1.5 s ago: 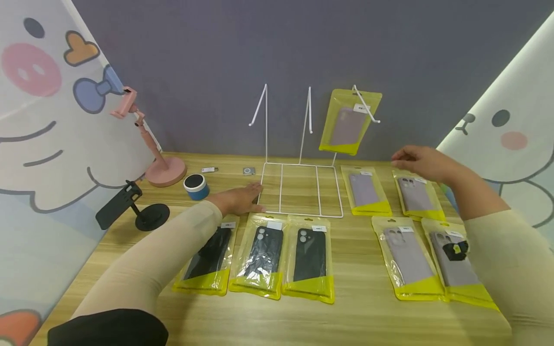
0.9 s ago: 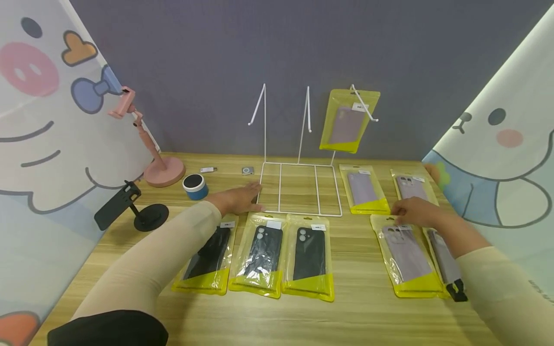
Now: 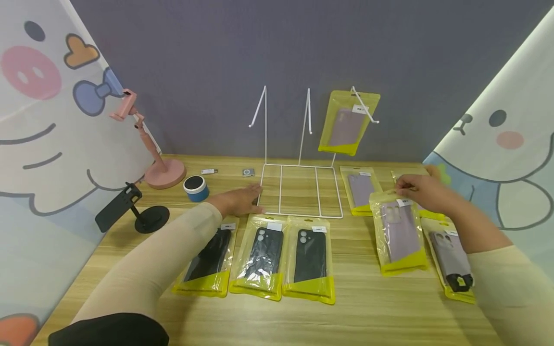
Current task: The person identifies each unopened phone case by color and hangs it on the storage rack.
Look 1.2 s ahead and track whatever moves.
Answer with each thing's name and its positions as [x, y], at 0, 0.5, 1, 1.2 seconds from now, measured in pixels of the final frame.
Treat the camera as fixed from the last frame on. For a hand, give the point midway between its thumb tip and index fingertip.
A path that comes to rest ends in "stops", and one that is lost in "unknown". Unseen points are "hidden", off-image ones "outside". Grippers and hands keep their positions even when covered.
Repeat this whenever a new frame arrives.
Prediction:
purple phone case in yellow pouch: [399, 231] [372, 208] [371, 181] [368, 168]
right hand: [402, 193] [395, 180] [395, 145] [393, 131]

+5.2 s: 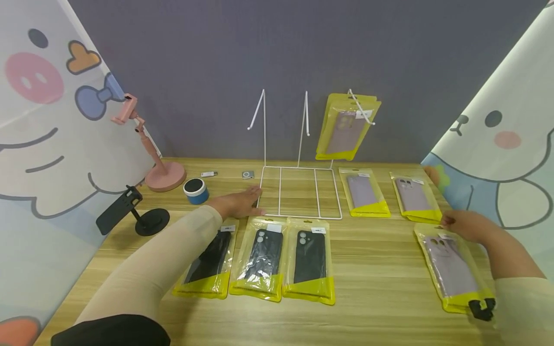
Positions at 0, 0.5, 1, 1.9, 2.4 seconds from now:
purple phone case in yellow pouch: [451, 267] [410, 245] [386, 225] [366, 172] [361, 157]
right hand: [453, 229] [425, 207] [405, 190] [393, 135] [384, 119]

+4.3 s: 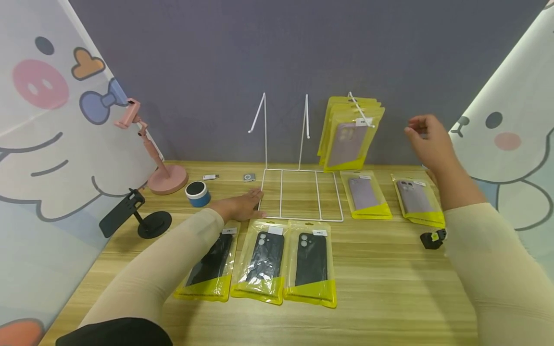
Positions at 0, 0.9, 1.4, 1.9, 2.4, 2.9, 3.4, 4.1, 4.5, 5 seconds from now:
purple phone case in yellow pouch: [416, 199] [417, 199] [420, 237] [419, 241] [420, 245] [420, 240] [404, 230] [373, 185] [368, 159] [362, 160]

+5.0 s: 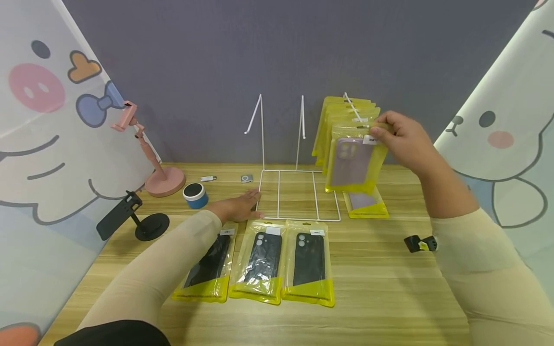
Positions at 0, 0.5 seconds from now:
purple phone case in yellow pouch: [356, 160] [353, 149]

